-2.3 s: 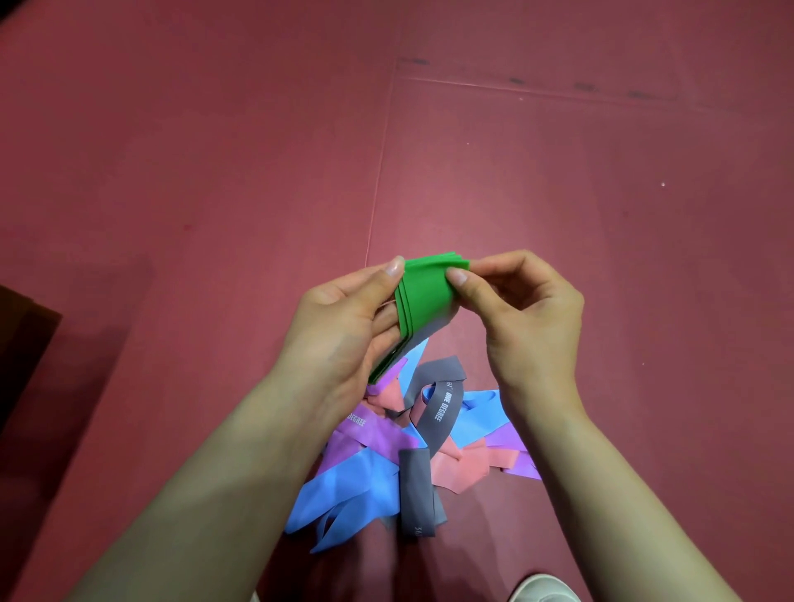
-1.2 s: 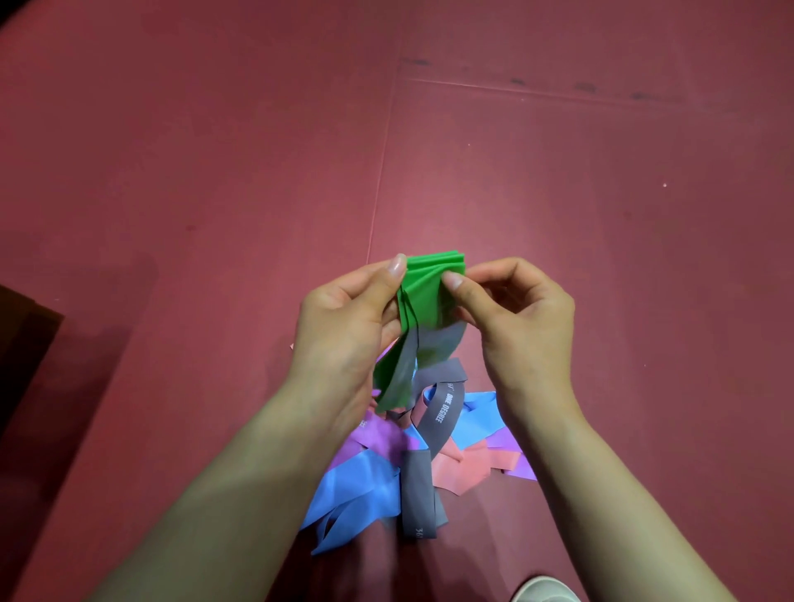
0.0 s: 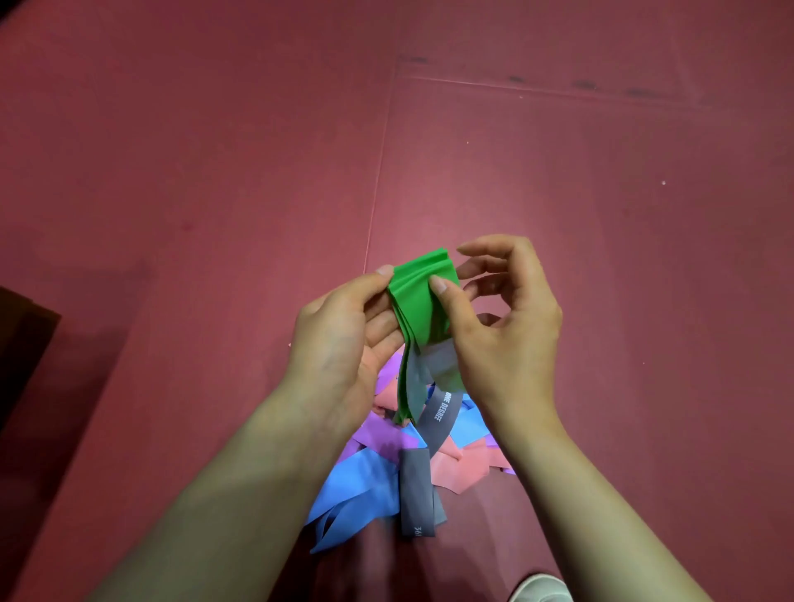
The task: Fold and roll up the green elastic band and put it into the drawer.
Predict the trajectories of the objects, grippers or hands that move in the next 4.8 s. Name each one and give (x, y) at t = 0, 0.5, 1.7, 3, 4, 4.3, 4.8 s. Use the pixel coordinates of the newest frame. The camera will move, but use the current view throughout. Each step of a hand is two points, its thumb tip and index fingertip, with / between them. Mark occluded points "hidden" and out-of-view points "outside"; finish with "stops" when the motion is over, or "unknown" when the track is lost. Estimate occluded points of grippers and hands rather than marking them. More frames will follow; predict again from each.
green elastic band: (424, 304) (413, 305) (417, 319) (427, 297) (445, 307) (438, 311) (424, 303)
left hand: (394, 273)/(405, 269) (390, 277)/(397, 274) (396, 277)/(408, 278) (410, 271)/(427, 269) (452, 278)/(465, 270) (431, 287)/(440, 266) (411, 277)/(420, 255)
right hand: (435, 279)/(457, 257) (434, 281)/(434, 257) (434, 287)/(426, 280) (446, 274)/(455, 262) (467, 271)/(472, 276) (458, 268)/(480, 250) (443, 272)/(459, 268)

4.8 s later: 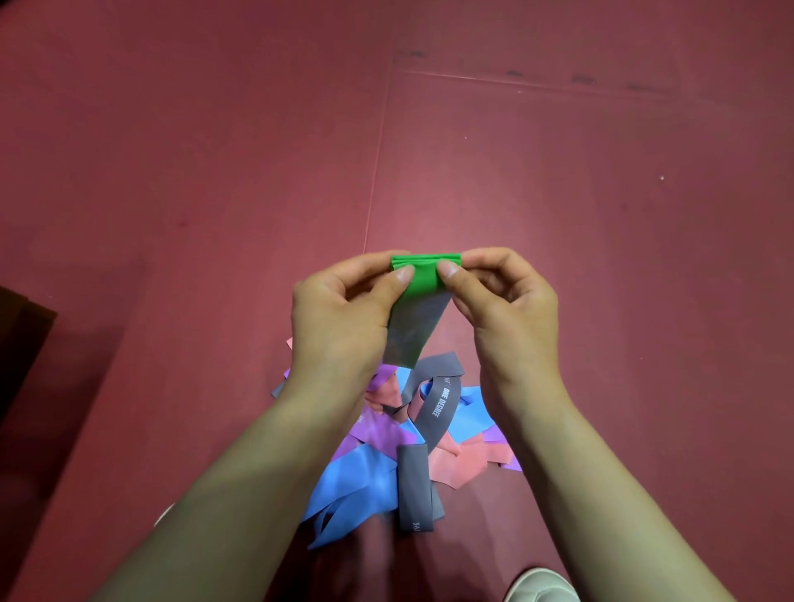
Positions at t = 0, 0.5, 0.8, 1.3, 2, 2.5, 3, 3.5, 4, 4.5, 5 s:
green elastic band: (419, 298) (435, 324) (413, 307) (423, 314) (427, 299) (410, 288) (413, 303) (422, 294) (417, 279) (430, 295) (416, 292)
left hand: (406, 272)/(415, 249) (420, 294)/(431, 267) (397, 281)/(411, 268) (417, 283)/(402, 254) (427, 282)/(416, 243) (404, 255)/(407, 248) (407, 265)/(408, 243) (418, 266)/(413, 248) (406, 241)/(407, 270) (427, 273)/(420, 248) (437, 258)/(406, 237)
right hand: (439, 266)/(455, 262) (450, 281)/(467, 255) (432, 277)/(427, 255) (440, 265)/(448, 251) (440, 267)/(446, 239) (423, 276)/(431, 238) (427, 277)/(429, 263) (439, 259)/(442, 255) (429, 268)/(454, 219) (448, 244)/(461, 279) (437, 259)/(439, 247)

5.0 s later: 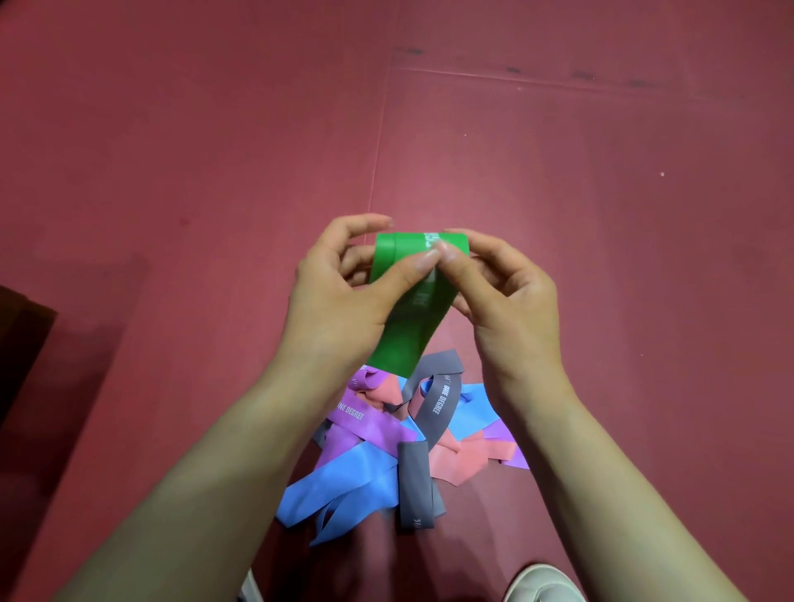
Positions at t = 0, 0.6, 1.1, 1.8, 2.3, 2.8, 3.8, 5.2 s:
green elastic band: (416, 288) (426, 281) (404, 278) (425, 280) (421, 268) (406, 282) (387, 279) (402, 269)
left hand: (436, 254)/(405, 233) (425, 244)/(426, 247) (406, 216)/(398, 259) (423, 209)/(416, 270) (406, 244)/(395, 251) (441, 267)/(380, 254) (414, 256)/(346, 217) (422, 247)/(415, 248)
right hand: (436, 255)/(438, 244) (444, 249)/(441, 251) (414, 269)/(422, 248) (429, 253)/(441, 240) (411, 274)/(436, 234) (384, 309)/(436, 214) (394, 308)/(397, 306) (397, 294)/(401, 240)

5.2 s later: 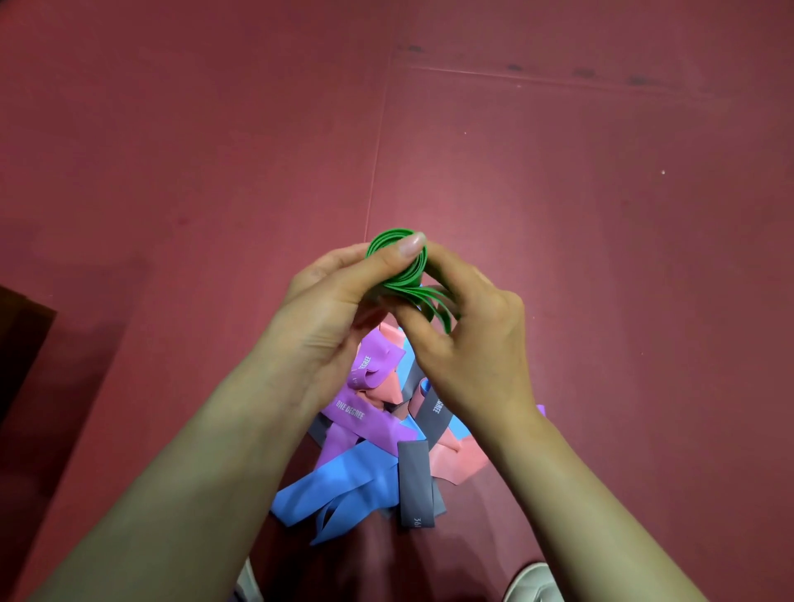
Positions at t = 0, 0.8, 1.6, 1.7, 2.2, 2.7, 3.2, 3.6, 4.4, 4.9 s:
green elastic band: (402, 268) (396, 271) (404, 270) (404, 268) (406, 269) (406, 289) (430, 268) (393, 264) (423, 254) (411, 263)
left hand: (422, 246)/(415, 247) (412, 230)/(372, 219) (405, 219)/(415, 247) (406, 218)/(408, 245) (427, 248)/(401, 246) (432, 244)/(420, 300) (440, 293)/(428, 220) (389, 255)/(405, 234) (420, 245)/(413, 242) (423, 257)/(405, 241)
right hand: (397, 293)/(401, 239) (395, 299)/(403, 236) (400, 299)/(403, 235) (399, 298)/(402, 233) (397, 293)/(403, 244) (372, 312)/(395, 287) (437, 248)/(409, 279) (439, 241)/(432, 260) (437, 273)/(422, 258) (431, 290)/(412, 254)

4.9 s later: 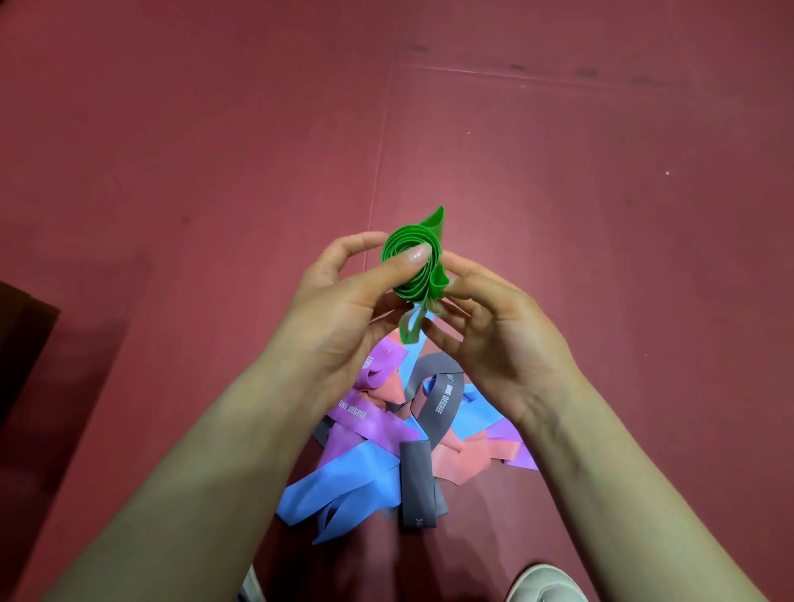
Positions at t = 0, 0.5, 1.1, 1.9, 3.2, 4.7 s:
green elastic band: (416, 263) (421, 280) (416, 284) (427, 285) (405, 298) (427, 315)
left hand: (429, 257)/(410, 241) (441, 278)/(401, 253) (427, 279)/(393, 254) (428, 275)/(437, 271) (411, 293)/(404, 290) (447, 326)/(421, 269)
right hand: (435, 290)/(416, 254) (420, 268)/(402, 260) (423, 263)/(407, 264) (426, 260)/(410, 272) (423, 299)/(420, 292) (444, 295)/(441, 284)

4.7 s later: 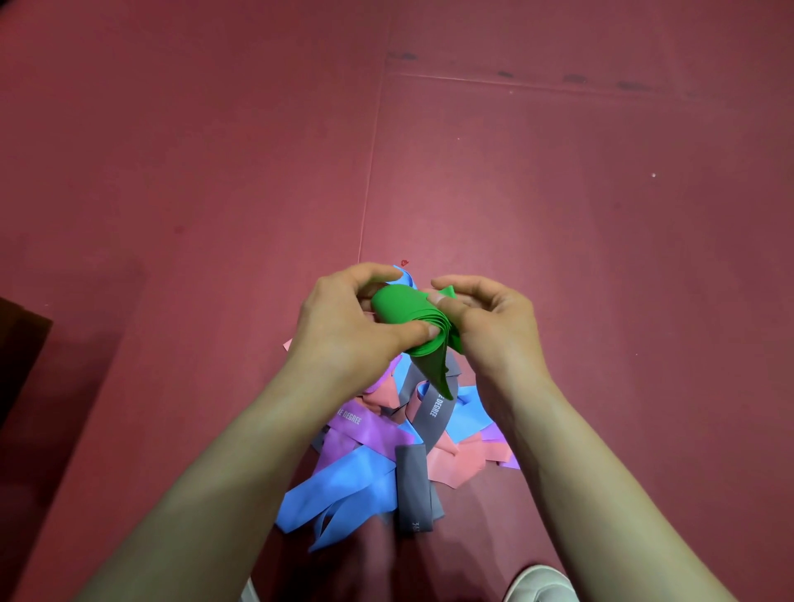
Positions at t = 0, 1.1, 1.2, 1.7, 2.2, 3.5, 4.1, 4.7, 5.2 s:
green elastic band: (416, 320) (417, 310) (421, 313) (412, 307) (411, 298) (419, 300) (416, 297) (418, 305) (412, 312)
left hand: (434, 330)/(408, 275) (427, 330)/(406, 263) (426, 338)/(408, 267) (424, 329)/(402, 259) (424, 321)/(402, 249) (436, 320)/(406, 260) (436, 318)/(407, 259) (443, 324)/(415, 272) (399, 291)/(401, 310)
right hand: (432, 300)/(429, 289) (426, 294)/(428, 285) (433, 295)/(442, 276) (420, 286)/(434, 278) (417, 274)/(400, 291) (423, 271)/(408, 280) (423, 267)/(397, 284) (415, 277)/(397, 287) (407, 294)/(409, 283)

